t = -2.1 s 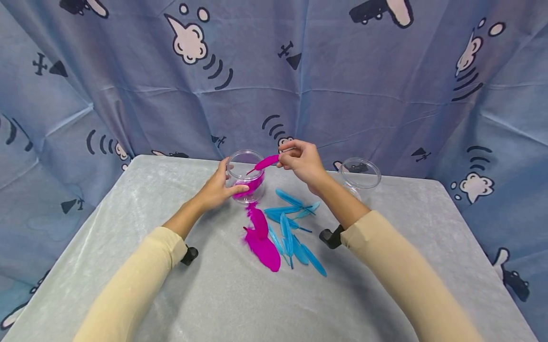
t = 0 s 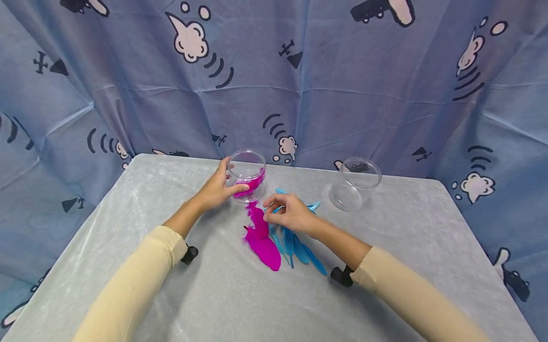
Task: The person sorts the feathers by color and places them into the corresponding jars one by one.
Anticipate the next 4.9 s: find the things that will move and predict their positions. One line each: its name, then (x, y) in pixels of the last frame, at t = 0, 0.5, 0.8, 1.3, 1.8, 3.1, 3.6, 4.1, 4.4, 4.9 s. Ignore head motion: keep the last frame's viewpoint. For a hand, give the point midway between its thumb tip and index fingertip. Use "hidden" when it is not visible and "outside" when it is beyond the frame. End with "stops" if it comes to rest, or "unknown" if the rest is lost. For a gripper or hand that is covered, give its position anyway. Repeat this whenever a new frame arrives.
large magenta feather: (264, 250) (264, 250) (264, 250) (264, 250) (263, 246) (262, 245) (269, 249) (276, 227) (277, 201) (277, 166)
right hand: (274, 212) (279, 235) (277, 240) (274, 245) (274, 244) (277, 240) (286, 233) (292, 210) (297, 184) (299, 153)

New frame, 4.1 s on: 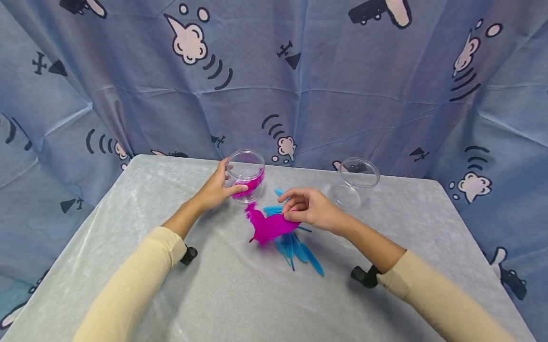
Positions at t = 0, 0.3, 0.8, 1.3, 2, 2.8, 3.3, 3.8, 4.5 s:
large magenta feather: (275, 227) (276, 201) (276, 166) (270, 157) (260, 165) (254, 178) stops
right hand: (290, 210) (296, 185) (298, 153) (292, 145) (279, 153) (273, 158) (280, 170) (276, 200) (275, 220)

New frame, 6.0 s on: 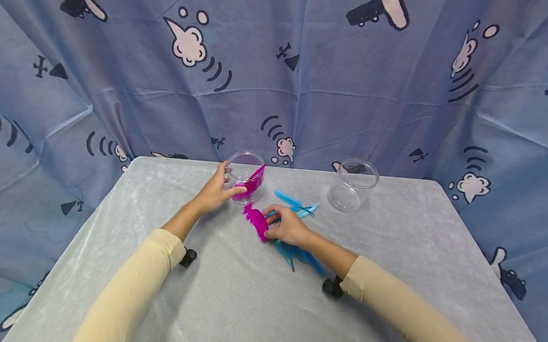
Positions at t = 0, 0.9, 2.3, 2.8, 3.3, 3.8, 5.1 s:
fluffy magenta feather: (258, 222) (260, 212) (260, 168) (260, 157) (258, 162) (253, 166) (254, 171)
right hand: (272, 225) (281, 216) (289, 161) (289, 151) (283, 154) (272, 157) (314, 152)

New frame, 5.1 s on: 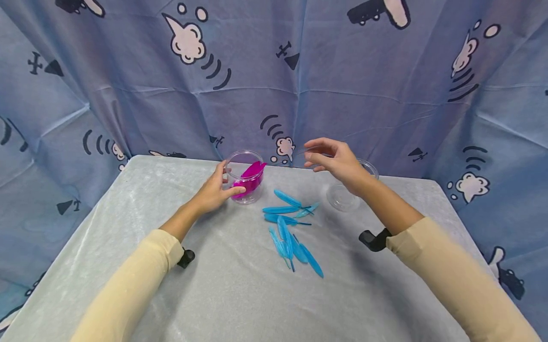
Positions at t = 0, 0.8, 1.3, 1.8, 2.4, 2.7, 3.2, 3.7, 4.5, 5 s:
left hand: (246, 173) (247, 172) (247, 172) (245, 166) (261, 163) (290, 190) (293, 211) (293, 215) (294, 218) (296, 209)
right hand: (314, 152) (377, 161) (375, 173) (372, 173) (372, 176) (373, 177) (369, 179) stops

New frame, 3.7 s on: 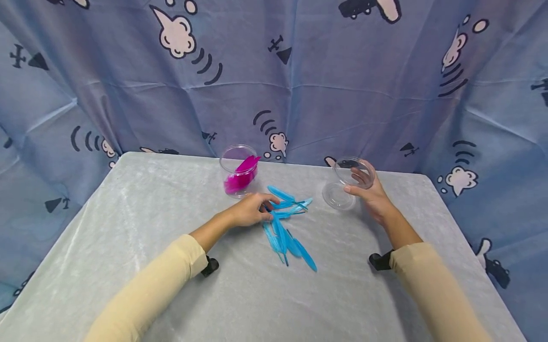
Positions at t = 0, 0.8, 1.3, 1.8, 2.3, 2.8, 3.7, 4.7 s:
blue feather: (279, 234) (278, 233) (282, 227) (294, 202) (301, 177) (316, 159) (343, 171) (343, 189)
left hand: (286, 210) (287, 213) (290, 204) (295, 181) (294, 158) (308, 146) (341, 158) (353, 165)

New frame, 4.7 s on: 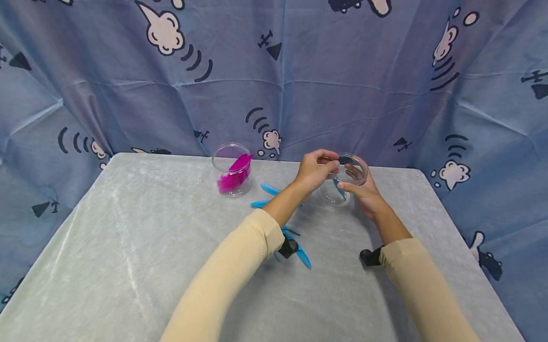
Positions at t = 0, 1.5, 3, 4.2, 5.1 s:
blue feather: (275, 222) (275, 222) (286, 206) (318, 169) (338, 167)
left hand: (347, 161) (277, 204) (287, 195) (313, 159) (337, 156)

